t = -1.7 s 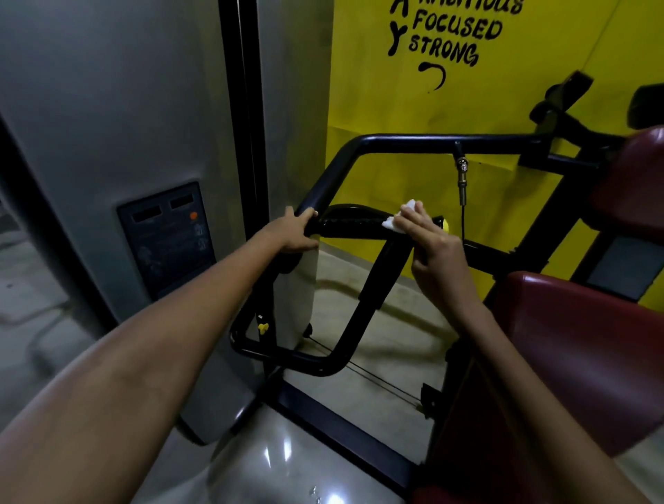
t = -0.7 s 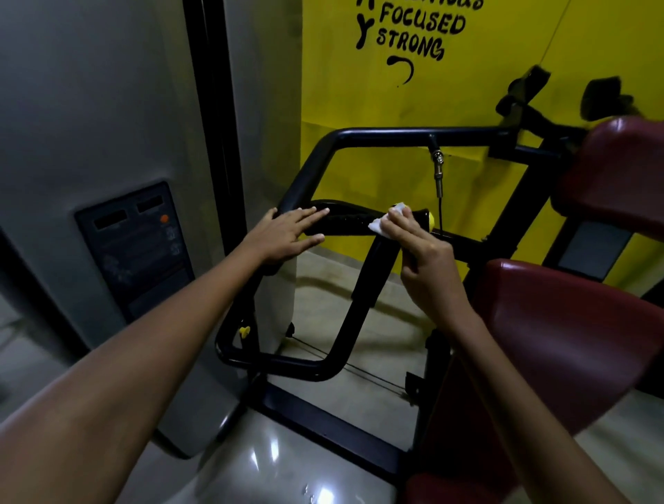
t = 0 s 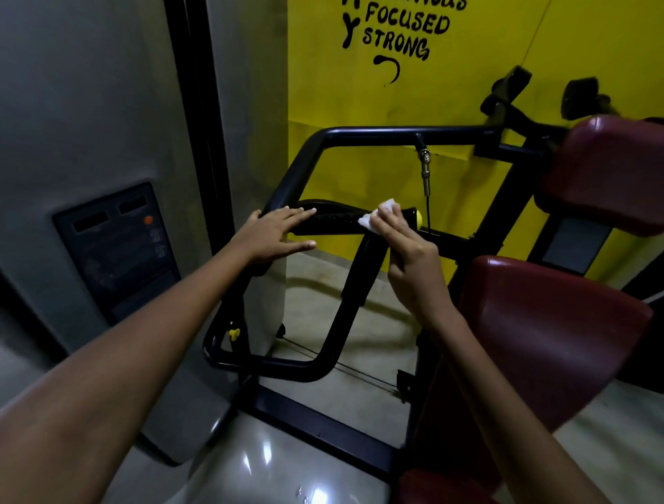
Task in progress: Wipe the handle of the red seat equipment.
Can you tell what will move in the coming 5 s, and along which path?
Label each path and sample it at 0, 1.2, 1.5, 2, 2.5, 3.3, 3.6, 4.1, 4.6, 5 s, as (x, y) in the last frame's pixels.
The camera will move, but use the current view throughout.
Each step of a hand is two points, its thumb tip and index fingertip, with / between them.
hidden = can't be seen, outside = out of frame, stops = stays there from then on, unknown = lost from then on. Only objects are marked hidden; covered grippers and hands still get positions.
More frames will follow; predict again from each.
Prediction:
white cleaning wipe: (376, 215) (373, 222) (377, 211) (376, 217) (390, 204) (384, 254) (391, 249) (377, 276) (377, 299) (382, 292)
left hand: (316, 243)/(314, 207) (296, 219)/(271, 196) (296, 219)/(281, 198) stops
right hand: (397, 252)/(378, 212) (395, 257)/(374, 217) (388, 238)/(377, 203) (395, 252)/(378, 211) (409, 234)/(395, 201) (389, 253)/(368, 244) (396, 249)/(377, 234) (383, 266)/(369, 258) (382, 287)/(366, 280) (385, 282)/(370, 273)

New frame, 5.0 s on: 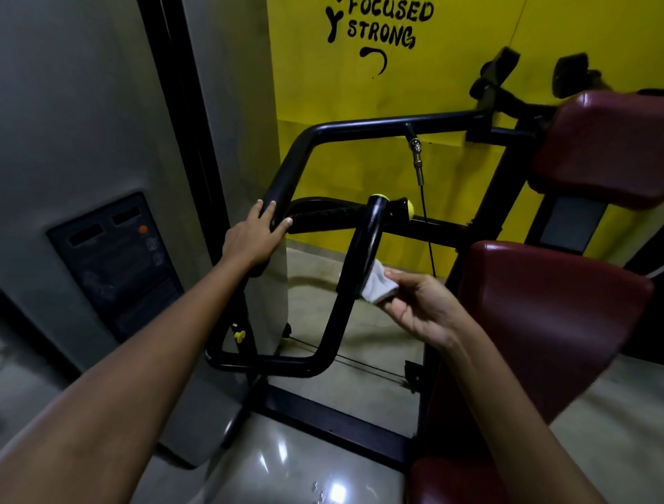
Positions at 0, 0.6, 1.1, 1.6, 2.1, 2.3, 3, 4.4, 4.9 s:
white cleaning wipe: (377, 284) (375, 281) (367, 277) (354, 276) (339, 286) (341, 263) (342, 252) (349, 241) (348, 245)
right hand: (379, 273)/(363, 266) (375, 267)/(361, 263) (371, 264)/(352, 256) (363, 309)/(363, 271) (361, 309)/(344, 284) (356, 290)/(341, 264) (358, 268)/(345, 253) (381, 263)/(351, 247) (380, 263)/(346, 247)

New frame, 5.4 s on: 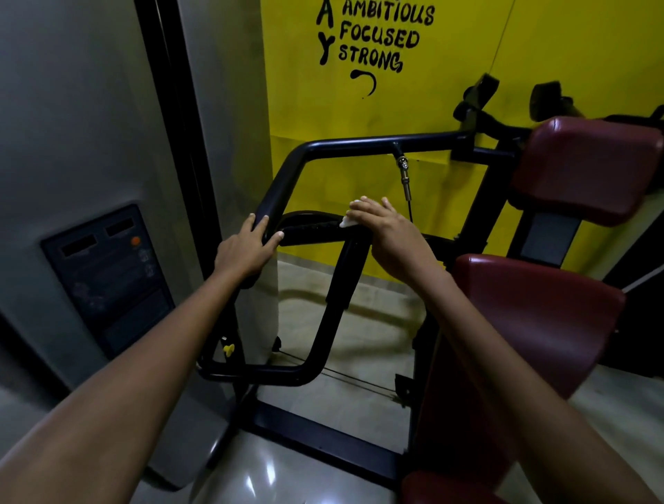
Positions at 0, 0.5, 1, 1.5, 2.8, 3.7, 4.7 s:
white cleaning wipe: (349, 219) (383, 224) (398, 206) (382, 212) (344, 220) (298, 215) (271, 225)
left hand: (279, 231)/(265, 213) (280, 232)/(265, 213) (283, 238)/(266, 215) (283, 240)/(266, 216) (272, 225)/(273, 209) (276, 219)/(280, 203) (279, 209)/(287, 198)
right hand: (367, 227)/(347, 206) (397, 222)/(377, 209) (421, 223)/(406, 198) (398, 228)/(382, 209) (345, 213)/(356, 223) (299, 243)/(303, 200) (262, 251)/(272, 228)

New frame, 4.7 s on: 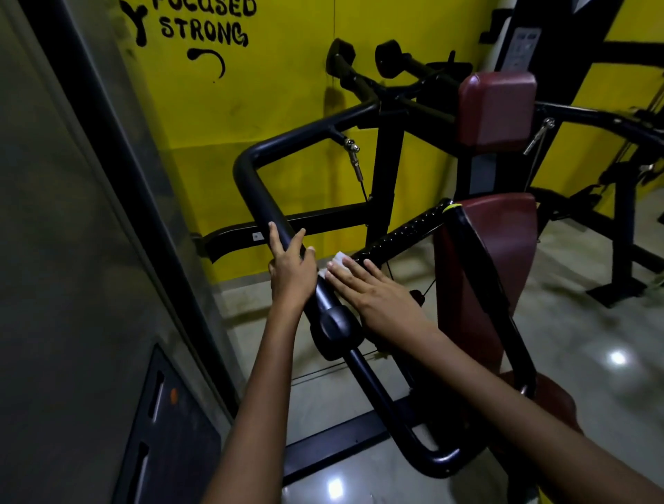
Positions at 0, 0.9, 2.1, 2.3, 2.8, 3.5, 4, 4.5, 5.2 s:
white cleaning wipe: (335, 265) (357, 258) (367, 241) (372, 241) (396, 225) (413, 213) (419, 217) (435, 215) (404, 222)
left hand: (309, 243)/(302, 226) (311, 247)/(303, 227) (360, 264)/(331, 249) (359, 267)/(326, 245) (364, 269)/(330, 248) (362, 269)/(331, 252) (354, 267)/(332, 252) (346, 268)/(333, 253) (340, 267)/(309, 241)
right hand: (355, 300)/(328, 268) (356, 283)/(353, 249) (372, 253)/(366, 222) (387, 259)/(374, 228) (397, 242)/(405, 206) (407, 223)/(420, 200) (378, 226)/(430, 212) (399, 210)/(449, 210) (381, 244)/(413, 210)

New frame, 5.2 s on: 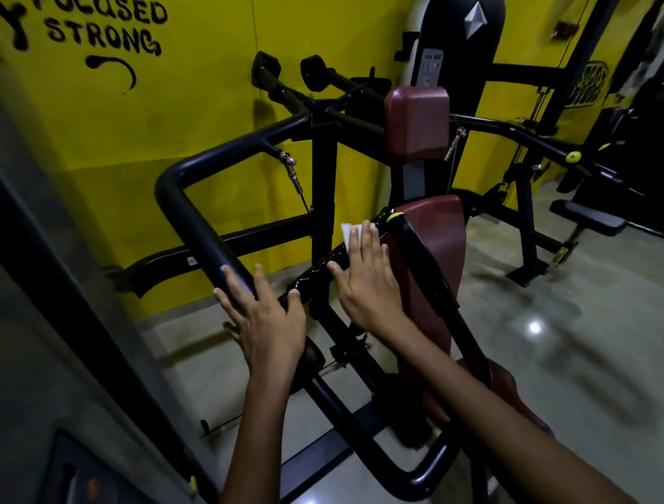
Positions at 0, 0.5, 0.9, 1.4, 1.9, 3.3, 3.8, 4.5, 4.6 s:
white cleaning wipe: (351, 234) (314, 254) (299, 264) (293, 280) (326, 252) (414, 216) (379, 210) stops
left hand: (290, 288)/(253, 264) (277, 286)/(234, 264) (272, 284)/(235, 264) (272, 285)/(235, 264) (272, 286)/(236, 263) (303, 313)/(259, 287) (296, 309)/(251, 286) (307, 328)/(260, 316) (310, 332)/(263, 319)
right hand: (331, 259)/(358, 221) (309, 288)/(309, 244) (296, 293)/(294, 264) (323, 308)/(296, 275) (345, 280)/(331, 242) (433, 230)/(415, 207) (402, 217)/(377, 203) (395, 221)/(376, 210) (393, 208)/(376, 209)

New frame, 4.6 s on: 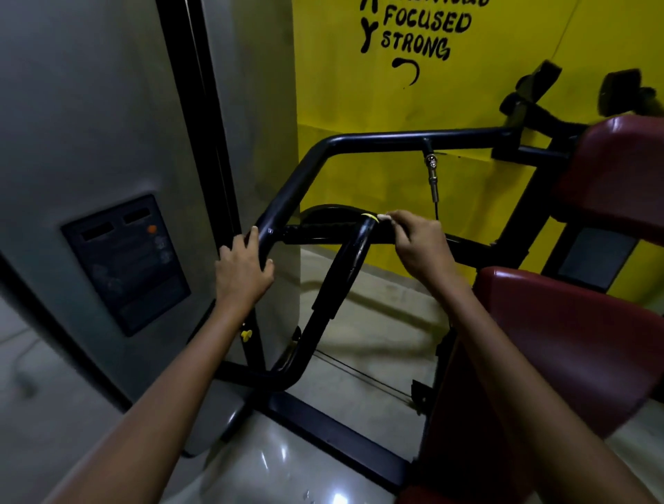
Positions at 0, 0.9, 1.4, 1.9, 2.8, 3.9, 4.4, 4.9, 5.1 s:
white cleaning wipe: (385, 217) (371, 251) (299, 247) (386, 250) hidden hidden hidden hidden (300, 232)
right hand: (394, 220)/(384, 214) (370, 215)/(349, 234) (310, 232)/(292, 252) (386, 220)/(371, 236) (375, 224)/(369, 221) (294, 242)/(282, 237) unknown

